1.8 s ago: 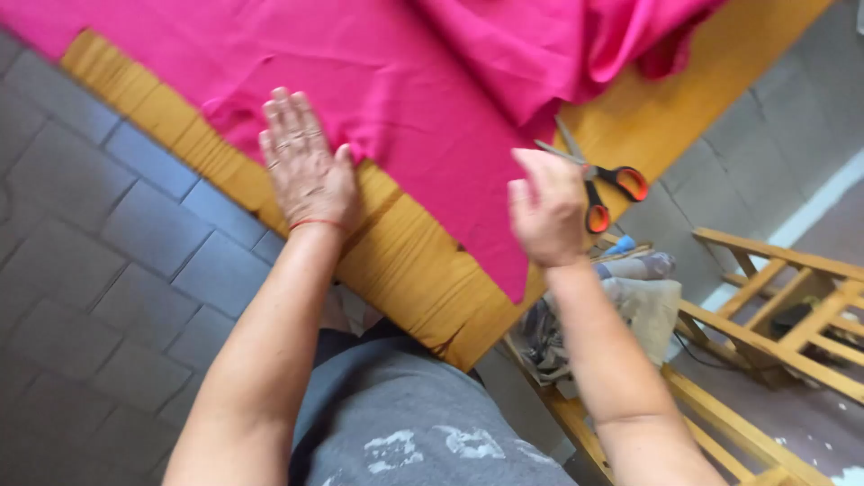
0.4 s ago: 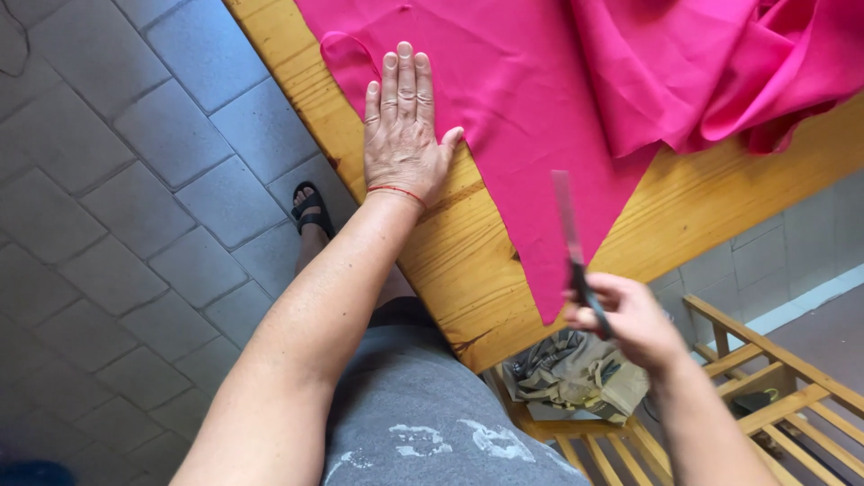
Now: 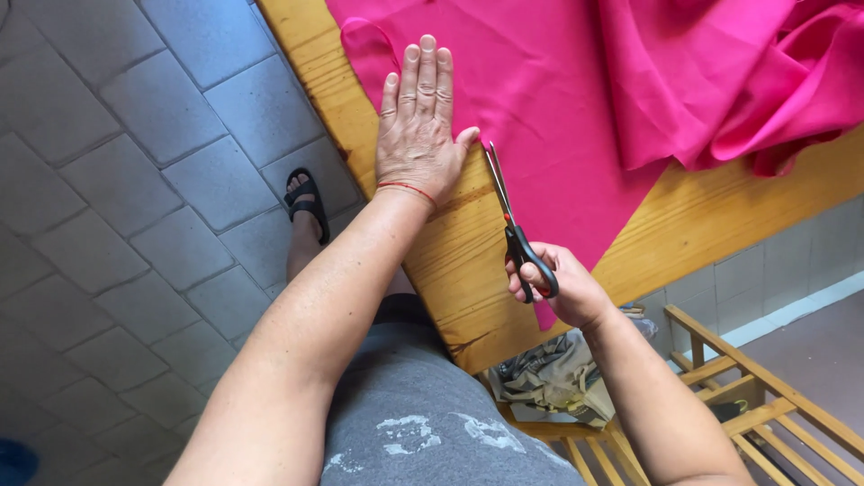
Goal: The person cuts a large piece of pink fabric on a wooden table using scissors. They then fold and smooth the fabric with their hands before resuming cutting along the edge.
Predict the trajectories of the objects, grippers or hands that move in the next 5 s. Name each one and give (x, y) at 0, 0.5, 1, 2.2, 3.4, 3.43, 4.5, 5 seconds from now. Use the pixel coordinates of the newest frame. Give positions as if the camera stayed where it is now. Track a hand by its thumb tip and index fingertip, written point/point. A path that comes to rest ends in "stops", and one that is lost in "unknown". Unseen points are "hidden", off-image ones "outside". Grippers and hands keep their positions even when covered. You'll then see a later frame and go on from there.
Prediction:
black and orange scissors: (512, 227) (505, 210) (501, 202) (501, 186) (494, 162) (494, 161) (497, 148) (488, 142)
left hand: (480, 132)/(445, 52) (478, 130)/(444, 51) (488, 142)/(445, 52) (487, 142)/(448, 52) (487, 143)/(447, 54) (487, 143)/(447, 54) (498, 168)/(445, 54) (493, 172)/(446, 52)
right hand: (522, 272)/(509, 268) (501, 253)/(502, 247) (494, 244)/(506, 240) (496, 231)/(506, 228) (490, 207)/(502, 208) (490, 206)/(503, 207) (495, 194)/(508, 188) (483, 186)/(495, 185)

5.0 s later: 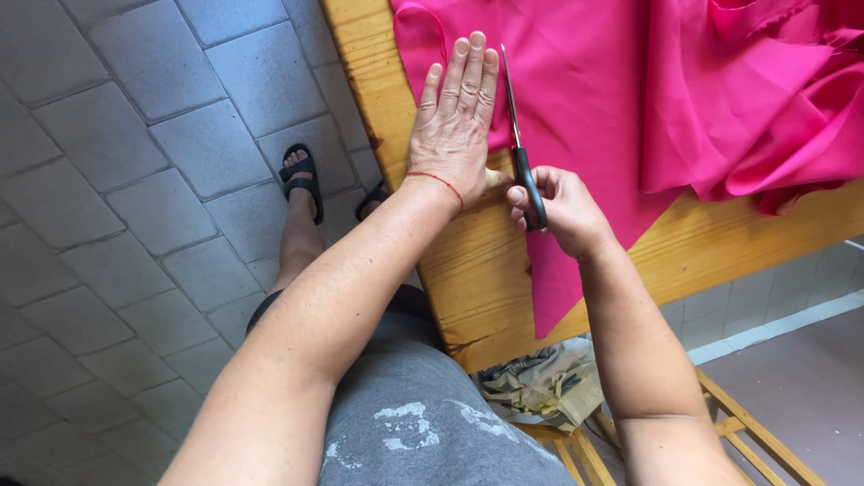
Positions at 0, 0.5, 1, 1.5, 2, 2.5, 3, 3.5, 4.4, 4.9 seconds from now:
black and orange scissors: (518, 149) (519, 149) (518, 139) (519, 128) (519, 114) (520, 103) (519, 88) (518, 72) (517, 45) (515, 29)
right hand: (509, 192)/(519, 193) (509, 194)/(518, 195) (508, 184)/(518, 186) (509, 172)/(520, 177) (512, 161)/(519, 166) (499, 145)/(515, 158) (495, 133)/(517, 149) (494, 118)/(515, 137) (496, 90)/(512, 109) (496, 74)/(511, 98)

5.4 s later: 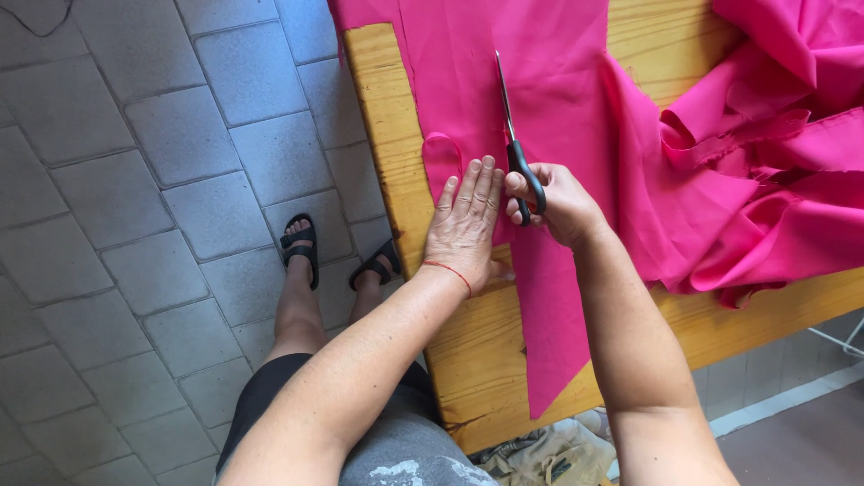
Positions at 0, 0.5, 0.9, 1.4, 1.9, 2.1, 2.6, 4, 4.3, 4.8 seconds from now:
black and orange scissors: (514, 142) (513, 132) (513, 124) (510, 112) (509, 100) (507, 96) (506, 81) (504, 48) (503, 46) (502, 38)
right hand: (498, 175)/(510, 194) (497, 165)/(509, 184) (499, 157)/(508, 178) (495, 145)/(506, 167) (495, 133)/(505, 157) (495, 127)/(504, 153) (496, 110)/(503, 139) (492, 74)/(498, 107) (490, 75)/(496, 106) (493, 66)/(496, 99)

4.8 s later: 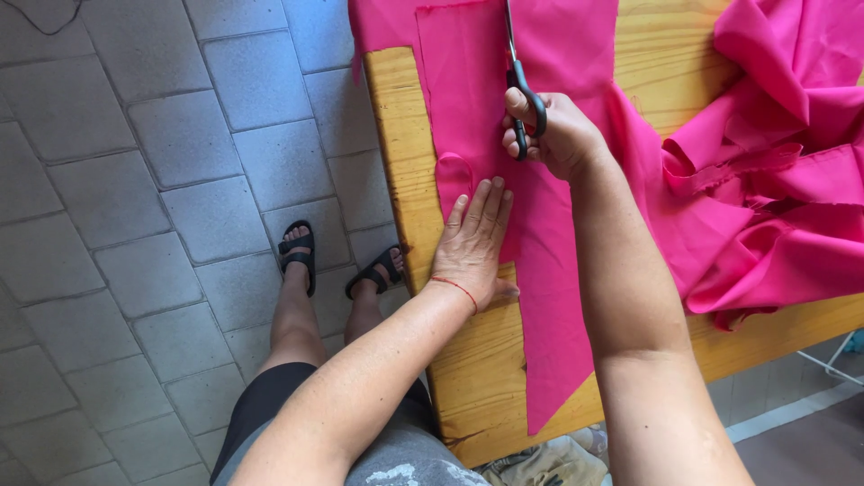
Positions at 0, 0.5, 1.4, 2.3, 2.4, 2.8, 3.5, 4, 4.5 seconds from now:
black and orange scissors: (516, 65) (516, 64) (527, 93) (514, 360) (511, 366) (526, 360) (493, 355) (486, 354) (480, 338)
left hand: (518, 293)/(508, 193) (518, 292)/(508, 192) (514, 293)/(509, 191) (509, 293)/(503, 190) (509, 289)/(503, 189) (523, 278)/(503, 186) (526, 272)/(506, 186) (521, 243)/(502, 178) (477, 185)/(494, 171)
right hand: (506, 91)/(507, 122) (505, 94)/(514, 121) (518, 118)/(524, 147) (504, 398)/(502, 392) (505, 409)/(505, 402) (524, 408)/(520, 396) (483, 397)/(492, 396) (480, 396)/(490, 394) (476, 379)/(492, 378)

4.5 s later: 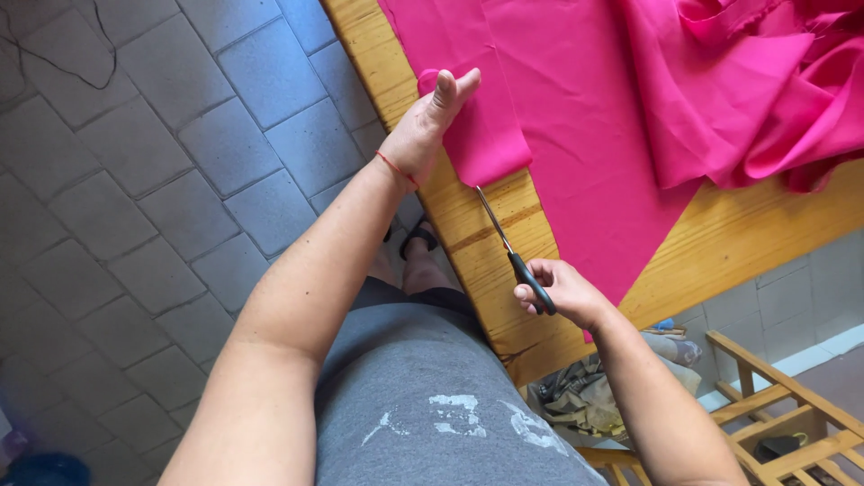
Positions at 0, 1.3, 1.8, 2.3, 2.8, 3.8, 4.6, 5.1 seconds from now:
black and orange scissors: (513, 255) (589, 281) (769, 220) (782, 188) (794, 200) stops
large pink fabric: (574, 88) (574, 88) (574, 88) (574, 88) (523, 37) (558, 93) (555, 85) (560, 97)
pink fabric strip: (456, 54) (456, 54) (456, 54) (456, 54) (456, 54) (534, 252) (546, 275) (546, 275)
left hand: (438, 80)/(477, 73) (482, 116)/(494, 91) (473, 130)/(493, 110) (477, 115)/(484, 101) (460, 93)/outside (529, 273)/(548, 190) outside (475, 80)/outside
right hand: (513, 293)/(531, 290) (559, 308)/(579, 297) (736, 235)/(733, 250) (768, 195)/(800, 222) (550, 72)/(611, 13) (611, 198)/(659, 143) (589, 235)/(646, 191) (613, 236)/(661, 206)

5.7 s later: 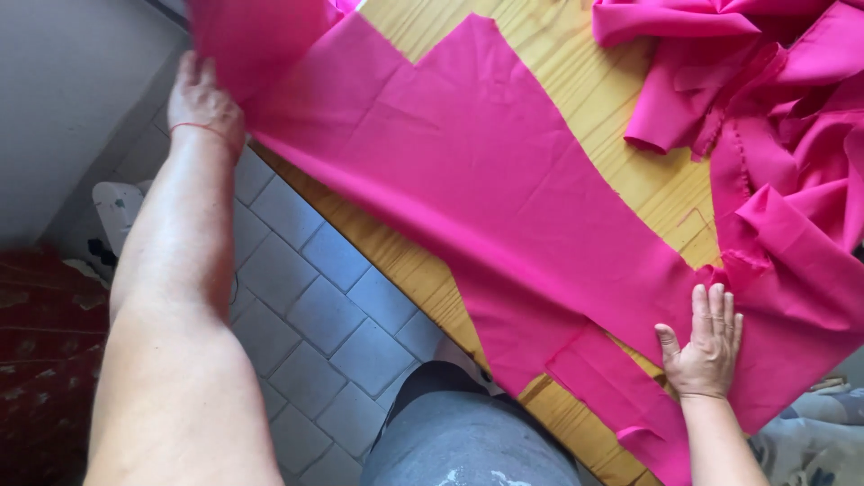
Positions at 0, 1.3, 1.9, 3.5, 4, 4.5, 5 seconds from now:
large pink fabric: (520, 209) (558, 232) (587, 263) (522, 209) (523, 218) (554, 244) (584, 248)
pink fabric strip: (624, 402) (624, 402) (558, 351) (417, 241) (399, 222) stops
left hand: (236, 129)/(236, 114) (378, 92)/(357, 73) (510, 323)/(501, 284) (282, 28)/(296, 28) (432, 217)/(442, 144) (479, 286)/(492, 219) (569, 335)/(574, 267)
right hand: (658, 327)/(700, 287) (667, 336)/(723, 292) (650, 436)/(688, 382) (438, 353)/(436, 315) (595, 339)/(655, 319) (679, 383)/(716, 368) (786, 406)/(802, 400)

